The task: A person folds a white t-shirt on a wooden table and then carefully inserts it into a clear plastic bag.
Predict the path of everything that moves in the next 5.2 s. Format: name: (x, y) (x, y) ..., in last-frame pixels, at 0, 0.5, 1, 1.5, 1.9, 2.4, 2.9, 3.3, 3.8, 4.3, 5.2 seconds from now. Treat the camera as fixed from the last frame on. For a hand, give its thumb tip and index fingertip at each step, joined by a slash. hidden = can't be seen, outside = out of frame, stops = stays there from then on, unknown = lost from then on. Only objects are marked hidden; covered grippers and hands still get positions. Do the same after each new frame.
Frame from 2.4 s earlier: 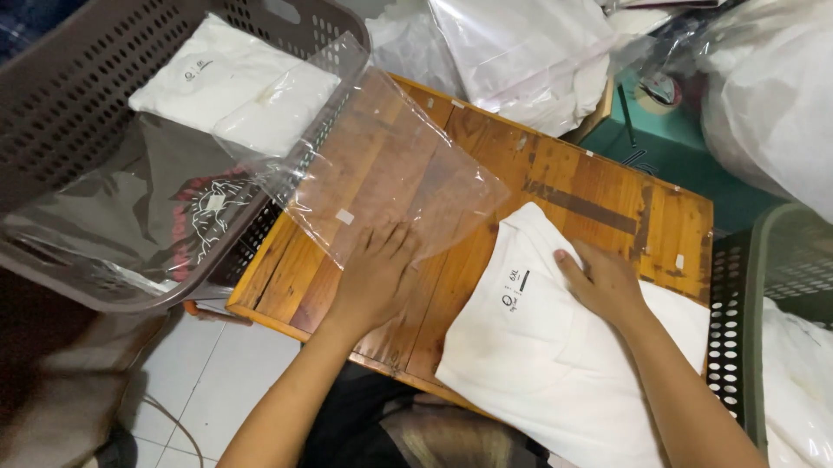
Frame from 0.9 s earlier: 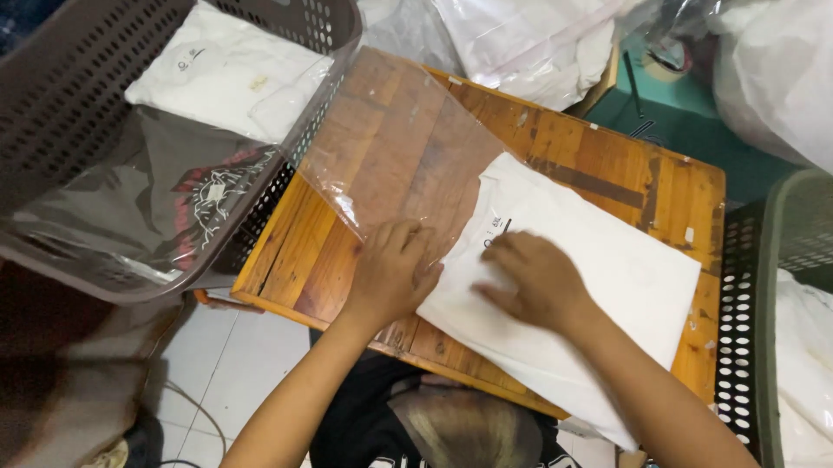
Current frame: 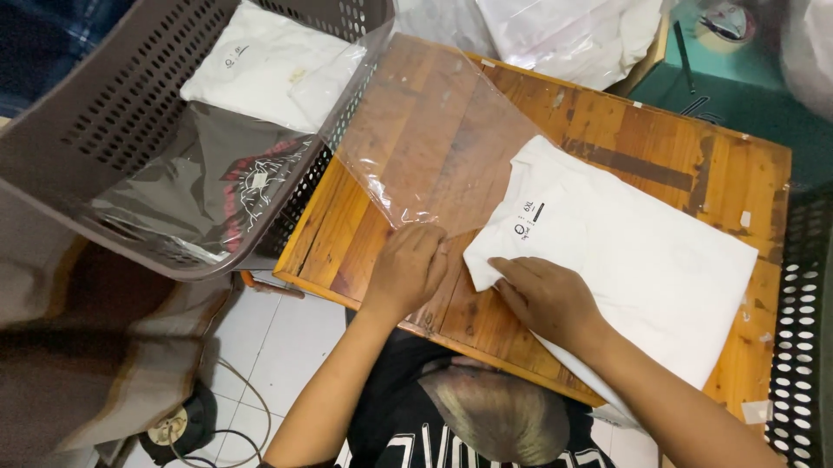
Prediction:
folded white t-shirt: (614, 266) (615, 264) (616, 267) (603, 262) (595, 261) (589, 262) (581, 257) (581, 256) (583, 259) (582, 263) (573, 253)
clear plastic bag: (427, 140) (431, 139) (430, 138) (437, 129) (434, 127) (434, 127) (434, 126) (432, 126) (433, 126) (430, 130) (433, 124)
left hand: (446, 249)/(445, 238) (447, 260)/(447, 243) (441, 240)/(440, 233) (438, 238)/(428, 238) (429, 240)/(427, 242) (430, 239)/(426, 245) (425, 236)/(423, 242) (426, 239)/(423, 242) (427, 238)/(421, 241) (437, 242)/(428, 246) (428, 240)/(421, 244)
right hand: (504, 282)/(496, 263) (504, 279)/(497, 260) (497, 273)/(495, 257) (454, 261)/(464, 243) (449, 240)/(460, 226) (450, 256)/(451, 244) (451, 267)/(462, 234) (474, 253)/(480, 236) (458, 250)/(470, 239) (441, 245)/(468, 245) (439, 247)/(448, 238)

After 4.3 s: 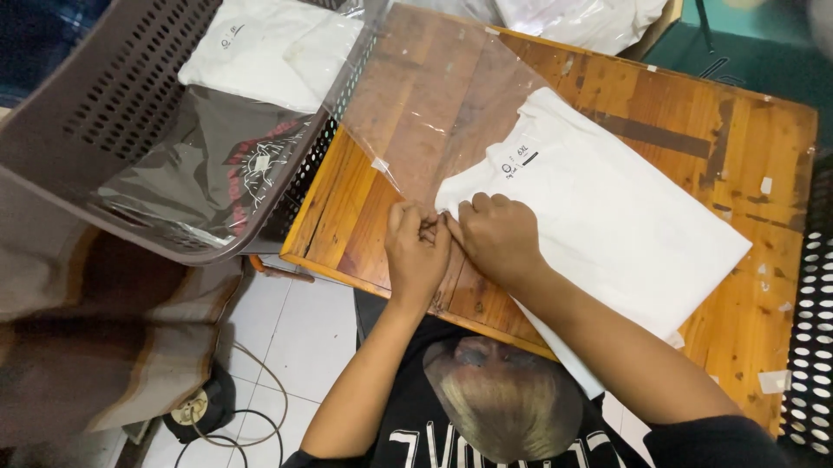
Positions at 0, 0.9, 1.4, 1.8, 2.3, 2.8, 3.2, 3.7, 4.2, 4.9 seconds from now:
folded white t-shirt: (592, 234) (583, 225) (571, 219) (563, 220) (555, 223) (554, 222) (542, 226) (538, 219) (538, 208) (539, 192)
clear plastic bag: (432, 101) (434, 94) (424, 95) (426, 87) (418, 92) (418, 95) (418, 95) (418, 95) (418, 95) (437, 81)
left hand: (442, 217)/(433, 222) (433, 216)/(426, 221) (430, 210)/(424, 219) (430, 213)/(424, 218) (431, 219)/(439, 201) (516, 354)/(559, 325) (525, 352)/(568, 333) (552, 308)/(566, 308) (529, 297)/(515, 285) (512, 241)/(461, 196)
right hand: (447, 221)/(475, 220) (445, 223)/(454, 214) (438, 245)/(430, 201) (454, 254)/(437, 202) (593, 166)/(599, 170) (647, 214)/(669, 220) (587, 315)/(583, 230) (576, 370)/(567, 272) (596, 280)/(611, 283) (617, 250)/(619, 242)

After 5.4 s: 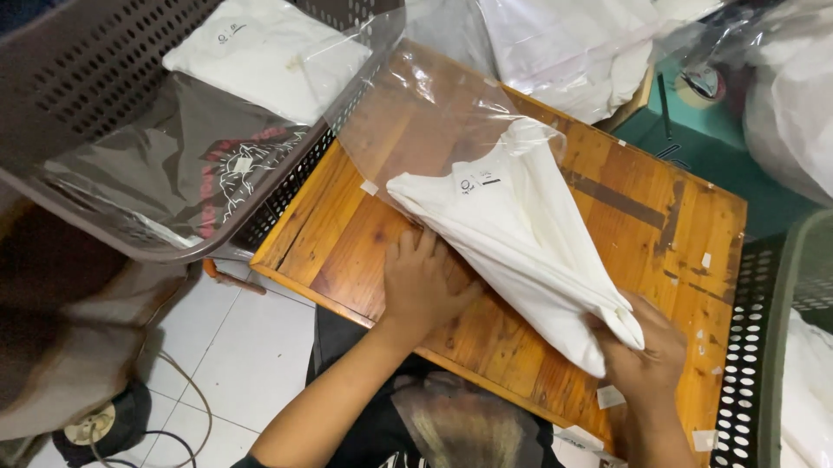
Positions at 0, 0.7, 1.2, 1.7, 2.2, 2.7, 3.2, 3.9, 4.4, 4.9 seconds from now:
folded white t-shirt: (517, 238) (534, 296) (506, 301) (525, 296) (508, 297) (496, 283) (501, 284) (502, 276) (462, 221) (443, 198)
clear plastic bag: (429, 130) (428, 179) (408, 213) (481, 231) (466, 210) (467, 212) (453, 212) (486, 246) (481, 241) (480, 236)
left hand: (486, 283)/(442, 258) (475, 344)/(447, 313) (459, 363)/(449, 351) (533, 435)/(501, 432) (563, 262)/(592, 237) (569, 282)/(582, 277) (388, 330)/(379, 304) (483, 316)/(490, 310) (481, 310)/(485, 283) (479, 306)/(490, 287)
right hand: (593, 315)/(595, 306) (622, 373)/(646, 340) (591, 380)/(605, 357) (571, 434)/(585, 389) (565, 426)/(565, 404) (564, 402)/(565, 379) (570, 382)/(572, 371) (560, 365)/(565, 352) (500, 288)/(509, 285) (484, 253)/(485, 248)

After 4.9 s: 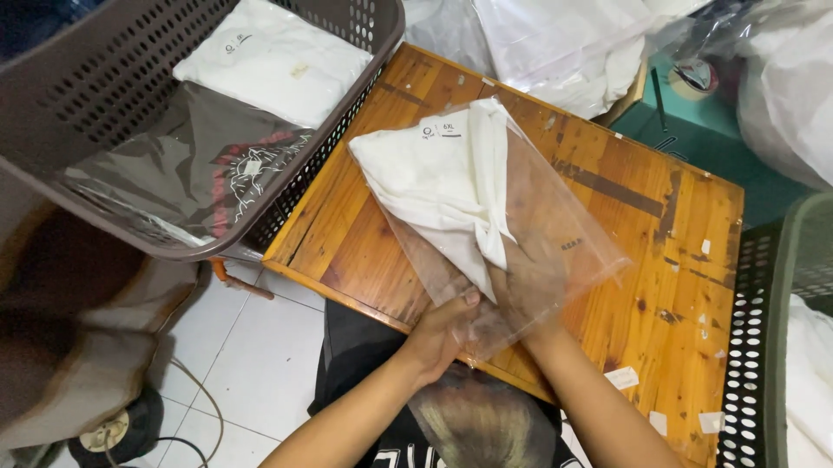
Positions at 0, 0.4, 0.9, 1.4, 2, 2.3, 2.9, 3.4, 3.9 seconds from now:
folded white t-shirt: (445, 189) (465, 215) (469, 214) (470, 223) (484, 225) (481, 228) (480, 221) (476, 214) (484, 218)
clear plastic bag: (482, 224) (472, 227) (475, 227) (476, 234) (492, 237) (491, 236) (489, 225) (485, 216) (497, 225)
left hand: (482, 289)/(493, 273) (417, 271)/(464, 262) (437, 281)/(469, 276) (472, 281)/(485, 273) (526, 411)/(529, 352) (531, 353)/(549, 339) (571, 346)/(574, 347) (579, 336)/(583, 328) (608, 392)/(588, 341)
right hand: (486, 240)/(487, 235) (464, 342)/(449, 308) (441, 345)/(437, 280) (518, 295)/(510, 249) (497, 293)/(496, 245) (502, 279)/(503, 229) (451, 174)/(487, 133) (438, 162)/(463, 112) (511, 258)/(520, 212)

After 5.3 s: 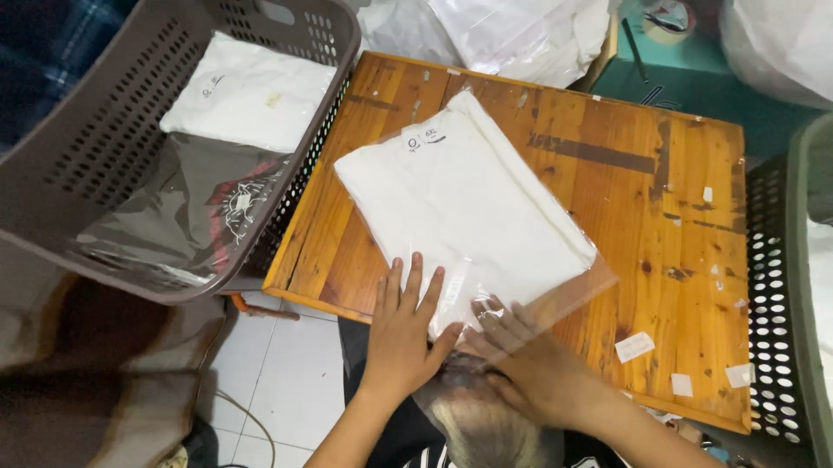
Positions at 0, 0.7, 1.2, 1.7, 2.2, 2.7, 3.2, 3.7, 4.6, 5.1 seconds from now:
folded white t-shirt: (463, 212) (452, 219) (454, 231) (476, 216) (477, 221) (478, 229) (467, 258) (480, 264) (465, 260) (465, 258)
clear plastic bag: (471, 224) (458, 232) (459, 242) (478, 228) (480, 232) (482, 239) (469, 269) (482, 274) (465, 264) (465, 258)
left hand: (461, 325)/(442, 268) (439, 202)/(406, 158) (439, 188)/(412, 136) (470, 248)/(467, 186) (493, 323)/(464, 257) (435, 333)/(416, 331) (408, 360)/(394, 357) (409, 391)/(411, 372) (384, 382)/(374, 344) (374, 367)/(366, 341)
right hand: (486, 378)/(463, 334) (454, 154)/(457, 119) (442, 124)/(442, 98) (491, 122)/(481, 100) (580, 208)/(566, 179) (586, 254)/(599, 254) (569, 335)/(568, 325) (592, 385)/(591, 330) (561, 398)/(558, 353) (560, 378)/(557, 358)

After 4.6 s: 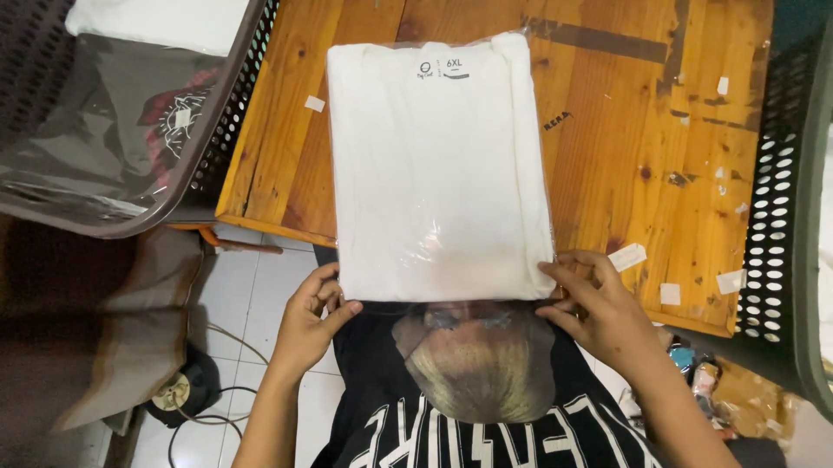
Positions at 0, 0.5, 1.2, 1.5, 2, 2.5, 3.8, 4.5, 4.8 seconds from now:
folded white t-shirt: (440, 173) (438, 170) (429, 195) (432, 191) (429, 191) (449, 89) (452, 118) (461, 178) (456, 174)
clear plastic bag: (440, 177) (438, 170) (429, 195) (432, 191) (429, 191) (449, 89) (452, 118) (461, 178) (456, 174)
left hand: (358, 308)/(346, 271) (346, 294)/(333, 268) (312, 320)/(337, 306) (357, 318)/(358, 317) (360, 309)/(376, 292) (380, 205)/(404, 183) (450, 205)/(410, 144) (471, 143)/(456, 87) (473, 143)/(451, 89)
right hand: (544, 313)/(542, 267) (543, 293)/(541, 273) (562, 281)/(555, 281) (552, 282)/(543, 285) (552, 298)/(518, 276) (572, 181)/(524, 188) (500, 183)/(523, 123) (473, 122)/(488, 64) (472, 123)/(487, 67)

